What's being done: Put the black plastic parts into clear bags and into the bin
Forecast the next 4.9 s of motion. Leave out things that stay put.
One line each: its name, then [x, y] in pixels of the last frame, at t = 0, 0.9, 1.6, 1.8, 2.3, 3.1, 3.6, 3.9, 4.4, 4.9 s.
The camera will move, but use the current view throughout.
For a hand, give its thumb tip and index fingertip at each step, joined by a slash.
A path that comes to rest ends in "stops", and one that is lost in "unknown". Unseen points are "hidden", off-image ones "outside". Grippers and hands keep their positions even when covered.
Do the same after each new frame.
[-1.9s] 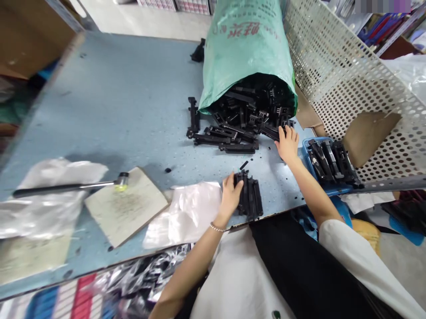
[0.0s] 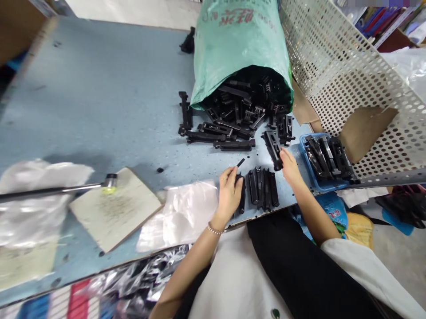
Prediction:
black plastic part: [240, 193] hidden [254, 194] [254, 194] hidden hidden hidden hidden hidden hidden
black plastic part: [272, 150] [242, 176] [241, 190] [242, 186] stops
black plastic part: [286, 129] [286, 129] [289, 125] [288, 128] [252, 174] [233, 182] [232, 222] [226, 201] [180, 204] [179, 198]
clear plastic bag: hidden hidden hidden hidden hidden hidden [186, 214] [183, 210] [183, 215] [178, 222]
left hand: [243, 177]/[239, 166] [245, 165]/[244, 169] [239, 183]/[234, 170] [237, 180]/[230, 169] [254, 170]/[252, 172] [234, 175]/[235, 179] [241, 194]/[249, 210] [210, 205]/[212, 206] [196, 211]/[198, 215] [192, 217]/[192, 215]
right hand: [279, 151]/[274, 148] [245, 200]/[247, 197] [286, 132]/[287, 125] [289, 132]/[287, 125] [259, 170]/[258, 163] [252, 197]/[251, 195] [259, 199]/[248, 191] [241, 210]/[238, 196] [211, 196]/[205, 199] [207, 195]/[203, 197]

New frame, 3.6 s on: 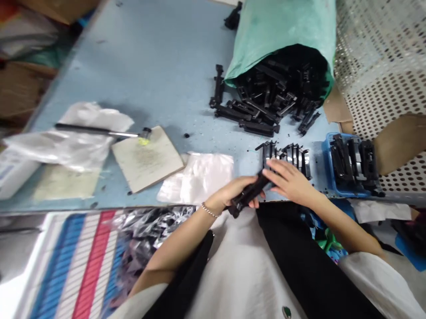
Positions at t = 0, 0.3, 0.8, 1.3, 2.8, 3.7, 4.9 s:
black plastic part: [250, 192] [246, 173] [210, 160] [211, 154] [199, 189] [112, 253] hidden
clear plastic bag: [206, 177] [203, 174] [203, 179] [199, 182] [207, 181] [119, 251] hidden
clear plastic bag: hidden hidden hidden hidden hidden [201, 183] [211, 177]
left hand: [258, 173]/[262, 191] [226, 178]/[227, 180] [213, 180]/[214, 184] [208, 185]/[209, 183] [221, 212]/[227, 193] [127, 238]/[120, 242] [212, 183]/[219, 183]
right hand: [274, 184]/[265, 173] [255, 189]/[254, 176] [232, 166]/[225, 169] [229, 164]/[224, 167] [221, 201]/[220, 200] [222, 192]/[206, 183] [267, 151]/[259, 154]

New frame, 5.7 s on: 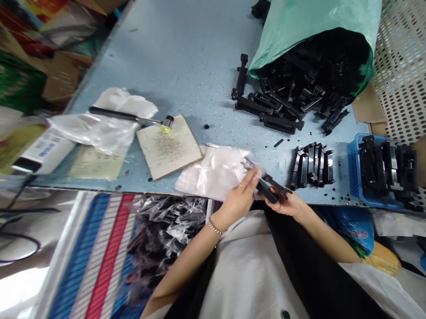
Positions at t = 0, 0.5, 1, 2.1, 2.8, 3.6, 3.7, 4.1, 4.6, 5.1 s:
black plastic part: [301, 166] [299, 169] [280, 166] [266, 157] [240, 174] [143, 232] hidden hidden hidden hidden
clear plastic bag: hidden [224, 174] [224, 174] [228, 174] [244, 173] [147, 230] hidden hidden hidden hidden
clear plastic bag: hidden hidden hidden hidden hidden [226, 172] [226, 172] [235, 172] [241, 176] [252, 179]
right hand: [266, 187]/[266, 190] [291, 174]/[293, 170] [290, 174]/[289, 160] [264, 167]/[258, 171] [244, 185]/[246, 186] [241, 185]/[232, 173] [241, 183]/[232, 171] [266, 166]/[260, 159] [252, 175]/[255, 181] [272, 171]/[268, 173]

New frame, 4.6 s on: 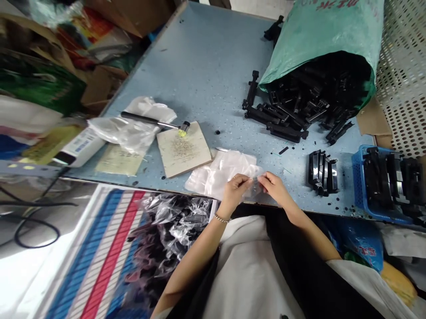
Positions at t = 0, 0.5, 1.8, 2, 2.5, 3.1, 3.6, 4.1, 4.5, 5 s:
black plastic part: [317, 171] [317, 171] [279, 182] [279, 179] hidden hidden hidden hidden hidden hidden
black plastic part: [331, 175] [331, 175] [331, 175] [331, 175] [331, 175] [317, 176] [264, 161] [258, 149] [255, 148] [254, 152]
clear plastic bag: [246, 179] [256, 183] [248, 174] [261, 174] hidden hidden hidden hidden hidden hidden
left hand: [252, 181]/[251, 184] [246, 183]/[255, 182] [251, 168]/[262, 150] [259, 183]/[280, 171] unknown
right hand: [256, 179]/[259, 185] [276, 176]/[272, 178] [285, 194]/[286, 198] [285, 187]/[284, 191] [283, 188]/[275, 184] [317, 184]/[315, 185] [265, 173]/[262, 175] [262, 159]/[260, 162] [259, 157]/[257, 161] [256, 163]/[256, 165]

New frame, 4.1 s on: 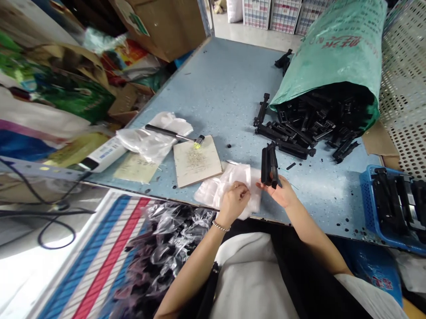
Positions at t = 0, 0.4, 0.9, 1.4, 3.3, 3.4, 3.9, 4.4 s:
black plastic part: [270, 166] [267, 164] [265, 168] [276, 184] hidden hidden hidden hidden
black plastic part: hidden hidden hidden hidden [288, 164] [302, 163] [298, 171] [310, 177]
left hand: [246, 192]/[249, 196] [249, 194]/[251, 196] [235, 193]/[245, 192] [235, 186]/[240, 175] [288, 174]/[279, 163] [293, 177]/[285, 165] [289, 180]/[285, 169] unknown
right hand: [272, 175]/[270, 177] [270, 173]/[267, 177] [266, 178]/[265, 180] [274, 193]/[263, 198] [285, 185]/[287, 176] [288, 196]/[288, 178] [294, 170]/[292, 172] [317, 160]/[317, 156]

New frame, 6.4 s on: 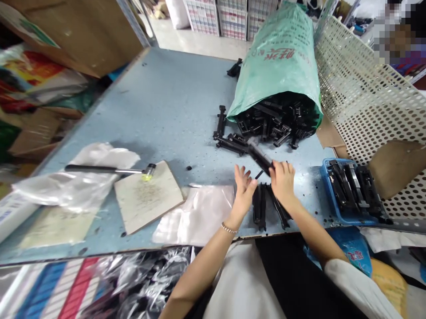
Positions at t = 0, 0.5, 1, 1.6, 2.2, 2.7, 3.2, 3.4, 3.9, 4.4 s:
black plastic part: [260, 159] [258, 203] [235, 194] [256, 214] [256, 214] [256, 214] [256, 214] [256, 214] hidden hidden
black plastic part: [240, 142] [240, 142] [240, 142] [254, 146] [246, 204] [240, 189] [236, 202] [249, 209] [256, 216] hidden
black plastic part: [228, 146] [228, 146] [228, 146] [228, 146] [228, 146] [228, 146] [228, 146] [228, 146] [224, 175] [237, 216]
left hand: [254, 181]/[243, 168] [259, 192]/[254, 179] [236, 186]/[238, 185] [243, 186]/[241, 175] [246, 185]/[244, 171] [245, 176]/[240, 163] [239, 193]/[238, 187] [251, 199]/[246, 187] [220, 183]/[222, 170] [243, 189]/[251, 196]
right hand: [270, 170]/[269, 164] [260, 174]/[260, 179] [248, 198]/[249, 201] [262, 152]/[255, 160] [254, 181]/[254, 174] [253, 192]/[256, 193] [262, 199]/[265, 201] [256, 173]/[255, 172] [237, 174]/[237, 185] [241, 192]/[244, 182]

